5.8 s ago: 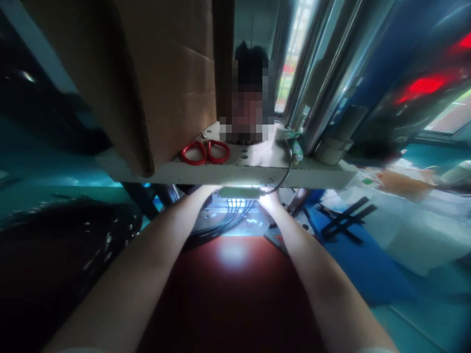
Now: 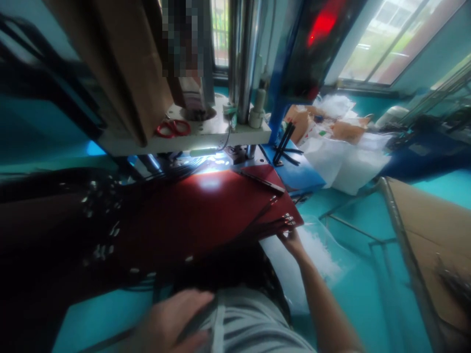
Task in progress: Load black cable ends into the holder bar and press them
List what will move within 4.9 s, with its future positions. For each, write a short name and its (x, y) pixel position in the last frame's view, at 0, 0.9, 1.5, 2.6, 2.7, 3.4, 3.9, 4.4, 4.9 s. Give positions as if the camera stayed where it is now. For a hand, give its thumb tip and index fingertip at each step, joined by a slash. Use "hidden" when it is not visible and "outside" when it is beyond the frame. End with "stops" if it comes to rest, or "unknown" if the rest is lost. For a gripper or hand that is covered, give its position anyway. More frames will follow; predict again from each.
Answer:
black holder bar: (262, 181) (262, 181) (262, 181) (253, 187) (251, 192) (244, 197) (243, 196) (247, 198) (240, 198)
bunch of black cable ends with metal tips: (271, 226) (273, 213) (249, 224) (235, 210) (234, 210) (241, 219) (240, 219) (232, 211) (237, 214)
right hand: (276, 229)/(278, 222) (288, 247)/(282, 239) (243, 232)/(222, 210) (265, 207)/(263, 205) (258, 209)/(257, 209) (252, 208)/(244, 209) (251, 208)/(243, 209) (254, 207)/(247, 198) (248, 210)/(243, 199)

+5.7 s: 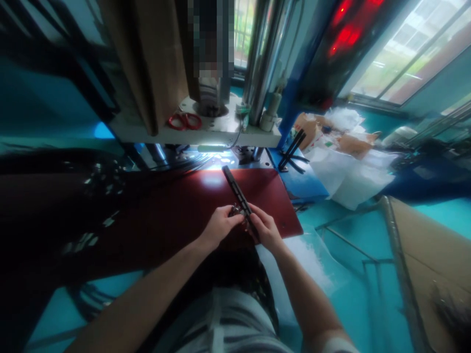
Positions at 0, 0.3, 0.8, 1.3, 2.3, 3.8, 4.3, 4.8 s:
black holder bar: (241, 201) (242, 200) (239, 200) (242, 201) (238, 203) (232, 206) stops
bunch of black cable ends with metal tips: (235, 213) (236, 213) (234, 211) (219, 212) (218, 209) (225, 215) stops
left hand: (245, 215)/(242, 218) (246, 214)/(241, 220) (245, 212)/(241, 217) (226, 202)/(231, 208) (230, 200)/(225, 207) (230, 205)/(227, 213) (225, 204)/(218, 207) (226, 202)/(218, 208)

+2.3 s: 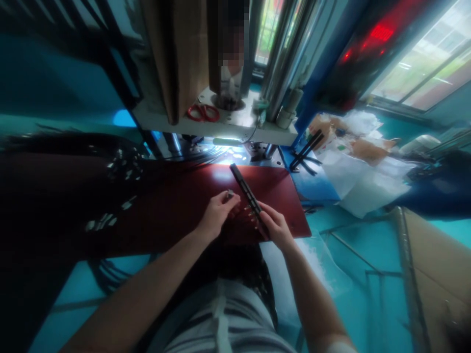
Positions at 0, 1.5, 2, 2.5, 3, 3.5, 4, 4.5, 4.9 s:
bunch of black cable ends with metal tips: (230, 203) (236, 210) (237, 211) (236, 211) (234, 211) (239, 210) (235, 211) (233, 213) (235, 203)
left hand: (242, 196)/(237, 203) (241, 201)/(238, 208) (236, 199)/(230, 202) (238, 197)/(229, 202) (238, 196)/(233, 199) (221, 185)/(220, 191) (229, 195)/(229, 204) (229, 194)/(227, 203) (223, 168)/(223, 170)

